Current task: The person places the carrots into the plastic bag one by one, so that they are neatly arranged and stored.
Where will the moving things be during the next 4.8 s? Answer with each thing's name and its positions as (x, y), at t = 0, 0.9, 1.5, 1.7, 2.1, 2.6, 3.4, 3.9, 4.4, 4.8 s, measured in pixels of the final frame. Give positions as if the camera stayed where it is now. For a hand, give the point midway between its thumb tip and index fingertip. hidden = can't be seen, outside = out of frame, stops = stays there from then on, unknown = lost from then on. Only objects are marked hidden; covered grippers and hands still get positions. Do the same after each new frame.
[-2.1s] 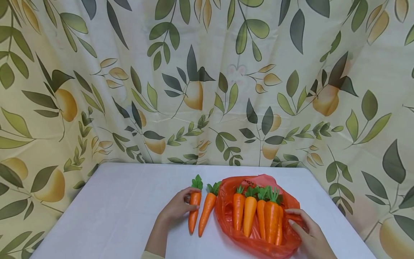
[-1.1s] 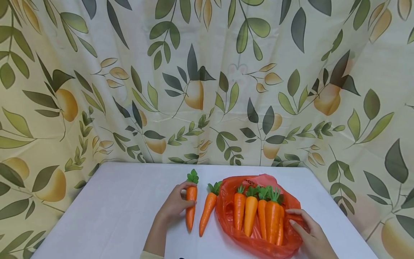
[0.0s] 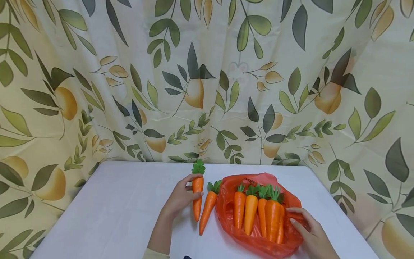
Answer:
orange carrot with green leaves: (197, 196) (205, 189) (218, 186) (224, 188) (236, 193) (247, 200) (257, 209) (259, 212) (259, 214) (259, 215)
left hand: (210, 184) (218, 177) (232, 175) (238, 177) (251, 183) (263, 189) (271, 198) (272, 202) (273, 205) (274, 206)

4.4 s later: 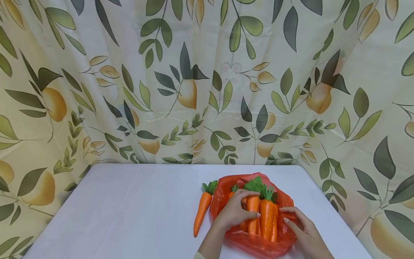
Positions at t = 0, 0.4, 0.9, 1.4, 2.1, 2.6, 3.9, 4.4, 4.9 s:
orange carrot with green leaves: (202, 211) (202, 211) (202, 211) (202, 211) (202, 211) hidden (193, 210) (189, 208) (190, 208)
left hand: (267, 204) (267, 205) (266, 206) (264, 200) (254, 195) (242, 188) (210, 194) (201, 195) (202, 196)

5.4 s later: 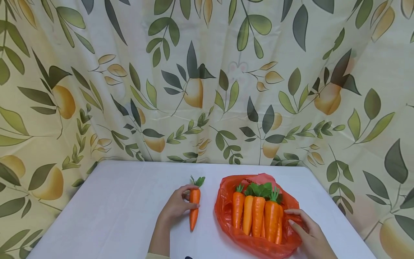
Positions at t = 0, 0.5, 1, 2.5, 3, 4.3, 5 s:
orange carrot with green leaves: (194, 207) (191, 204) (195, 199) (214, 187) (230, 192) (246, 208) (245, 212)
left hand: (206, 197) (203, 193) (206, 187) (227, 175) (244, 180) (259, 198) (257, 202)

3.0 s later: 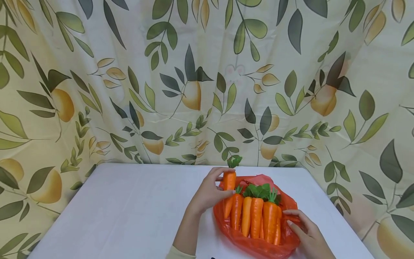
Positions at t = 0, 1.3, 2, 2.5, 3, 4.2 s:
orange carrot with green leaves: (228, 193) (245, 209) (243, 213) stops
left hand: (242, 181) (257, 199) (255, 203) (256, 203) (255, 202) (217, 183)

